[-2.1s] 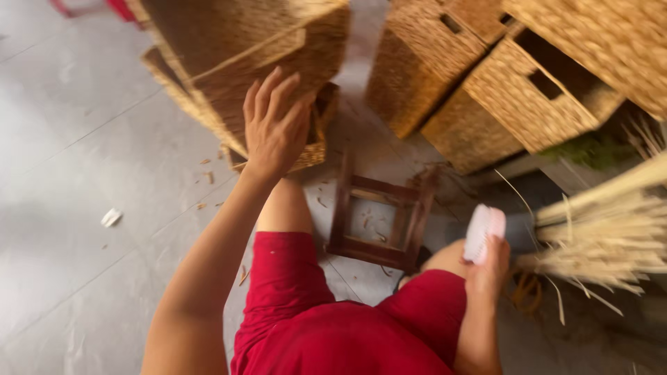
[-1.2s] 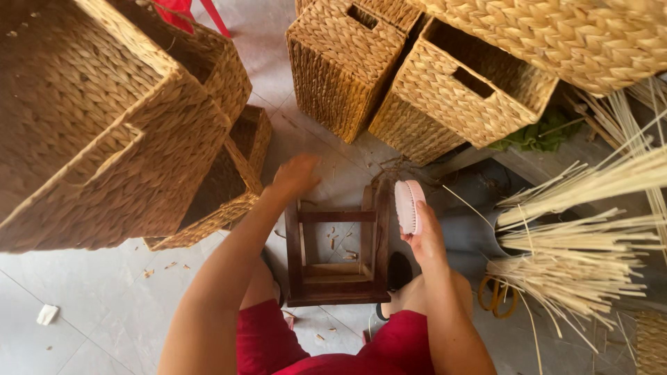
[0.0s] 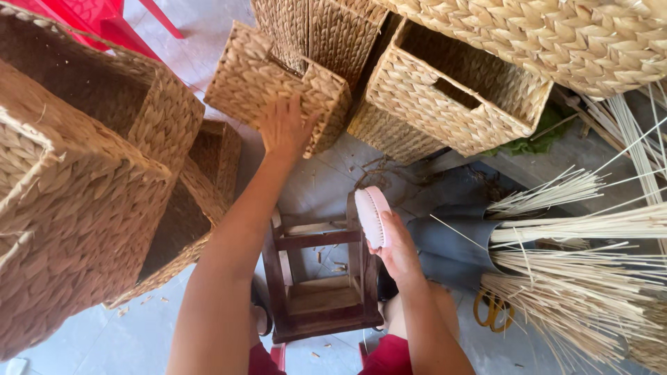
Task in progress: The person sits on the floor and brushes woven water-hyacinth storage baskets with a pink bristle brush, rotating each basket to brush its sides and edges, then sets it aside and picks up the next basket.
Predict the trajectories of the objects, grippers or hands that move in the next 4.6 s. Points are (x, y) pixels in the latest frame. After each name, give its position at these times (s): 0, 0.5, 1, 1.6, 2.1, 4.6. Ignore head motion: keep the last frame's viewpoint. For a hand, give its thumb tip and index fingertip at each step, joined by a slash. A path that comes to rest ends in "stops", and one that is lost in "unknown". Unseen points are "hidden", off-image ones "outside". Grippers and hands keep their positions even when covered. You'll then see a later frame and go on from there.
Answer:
pink oval bristle brush: (372, 217) (372, 221) (379, 222) (377, 225) (411, 242) hidden
narrow woven water-hyacinth basket: (277, 89) (279, 92) (279, 109) (302, 161) (298, 193) (348, 319)
left hand: (322, 110)/(298, 85) (318, 69)/(292, 35) (314, 79)/(314, 75) (317, 113)/(316, 112) (288, 180)/(300, 164) (132, 369)/(152, 325)
right hand: (386, 214)/(375, 212) (386, 219)/(376, 213) (393, 222)/(383, 213) (391, 224)/(381, 214) (433, 249)/(417, 229) unknown

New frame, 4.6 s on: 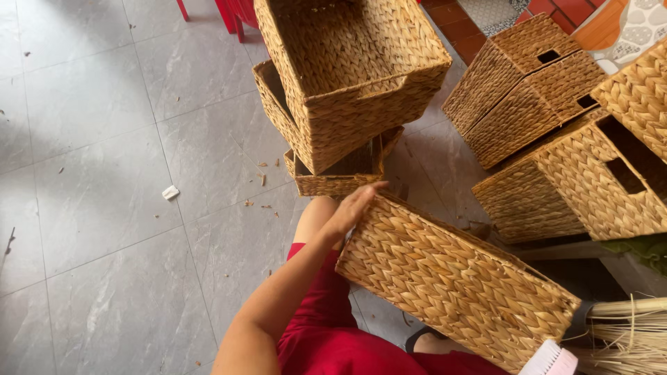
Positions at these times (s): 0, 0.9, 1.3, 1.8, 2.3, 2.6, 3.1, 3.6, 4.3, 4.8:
pink oval bristle brush: hidden (405, 233) (562, 308) (558, 308) (493, 270) (384, 228) (513, 279) (506, 286) (506, 283) (448, 256)
left hand: (374, 189)/(383, 181) (379, 184)/(389, 188) (378, 185)/(388, 190) (376, 186)/(387, 190) (376, 185)/(387, 189) (377, 184)/(389, 188) (375, 185)/(386, 188) (370, 191)/(383, 193) stops

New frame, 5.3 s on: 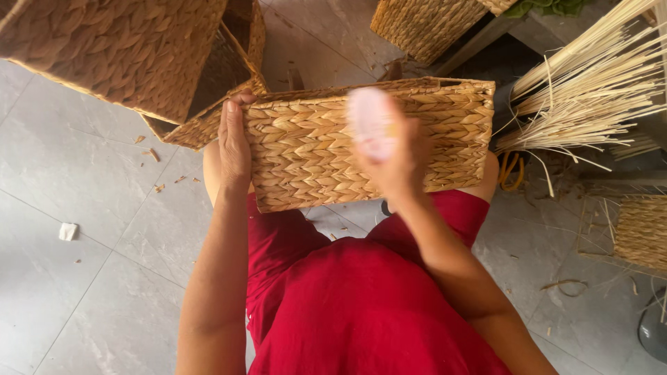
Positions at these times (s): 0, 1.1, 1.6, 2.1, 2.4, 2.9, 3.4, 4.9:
pink oval bristle brush: (372, 124) (480, 158) (343, 161) (496, 109) (321, 125) (434, 102) (313, 113) (347, 111)
narrow woven water-hyacinth basket: (367, 144) (368, 145) (375, 143) (373, 139) (374, 131) (368, 129) (373, 130) (375, 130)
left hand: (229, 104)/(252, 101) (231, 103)/(254, 100) (230, 101)/(254, 95) (236, 90)/(253, 84) (234, 85)/(251, 78) stops
right hand: (362, 144)/(391, 101) (448, 170)/(502, 144) (340, 180)/(369, 135) (461, 129)/(516, 100) (310, 151)/(333, 100) (409, 126)/(452, 88) (300, 140)/(323, 86) (337, 137)/(362, 86)

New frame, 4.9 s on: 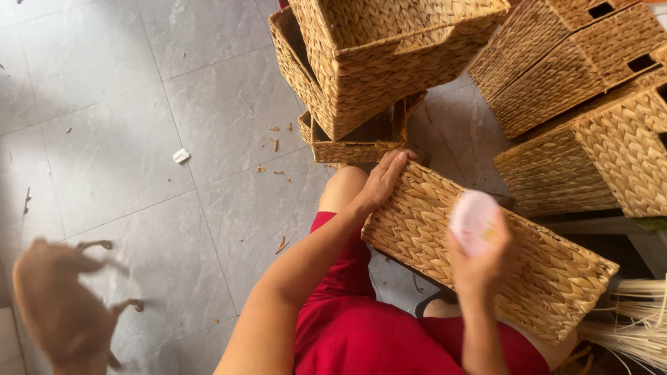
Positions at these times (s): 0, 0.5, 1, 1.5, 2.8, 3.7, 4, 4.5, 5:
pink oval bristle brush: (474, 223) (513, 247) (453, 217) (543, 258) (500, 228) (585, 282) (447, 220) (544, 270) (448, 245)
narrow woven water-hyacinth basket: (488, 251) (482, 249) (487, 252) (484, 247) (485, 249) (475, 248) (485, 254) (477, 255) (474, 255)
left hand: (401, 154)/(413, 156) (401, 155)/(413, 158) (402, 154)/(414, 154) (403, 154)/(414, 155) (402, 153)/(414, 154) (401, 157)/(413, 160) (398, 158)/(412, 161) (394, 162)/(408, 165) (390, 163)/(403, 167)
right hand: (451, 236)/(501, 215) (481, 252)/(541, 247) (431, 232)/(480, 207) (510, 260)/(570, 260) (467, 234)/(528, 224) (544, 280)/(611, 285) (425, 233)/(478, 215) (507, 274)/(580, 274) (427, 253)/(479, 239)

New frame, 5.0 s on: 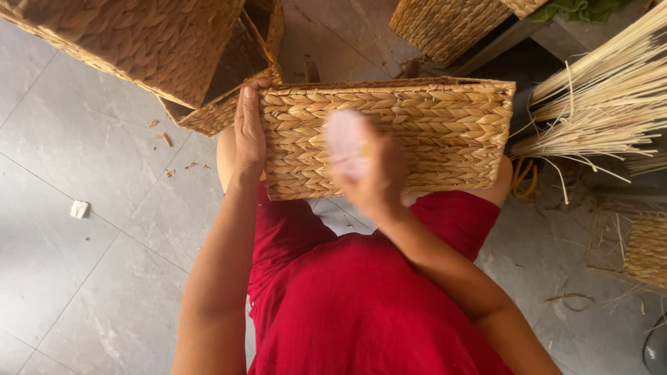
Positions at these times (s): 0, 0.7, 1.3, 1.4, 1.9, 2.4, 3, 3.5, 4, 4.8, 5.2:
pink oval bristle brush: (348, 145) (501, 161) (381, 138) (445, 120) (375, 113) (360, 118) (321, 135) (411, 153) (301, 178) (456, 160) (352, 146)
right hand: (337, 163)/(369, 123) (465, 175)/(526, 150) (372, 157)/(406, 116) (424, 141)/(474, 105) (352, 135)/(399, 95) (347, 140)/(383, 98) (314, 158)/(346, 112) (388, 172)/(432, 137) (298, 201)/(312, 155) (429, 174)/(485, 151) (347, 167)/(378, 125)

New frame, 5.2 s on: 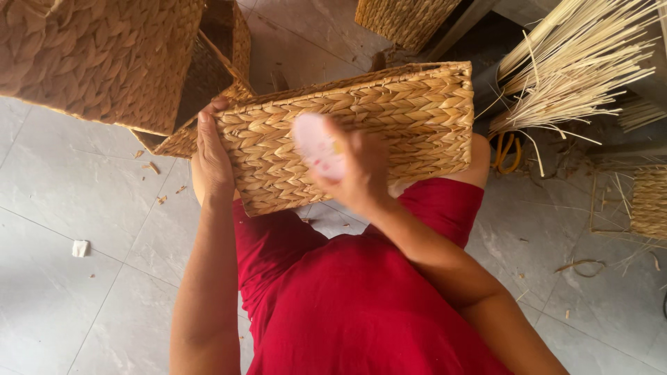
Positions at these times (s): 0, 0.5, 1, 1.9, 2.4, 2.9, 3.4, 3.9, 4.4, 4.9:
pink oval bristle brush: (318, 147) (411, 106) (240, 139) (242, 153) (457, 103) (250, 187) (455, 144) (277, 195) (464, 143) (308, 162)
right hand: (318, 168)/(337, 123) (386, 129)/(436, 88) (248, 166)/(251, 112) (252, 177)/(252, 123) (427, 124)/(478, 91) (260, 212)/(255, 162) (425, 163)/(473, 129) (288, 214)/(285, 173) (434, 162)/(484, 135) (311, 182)/(323, 138)

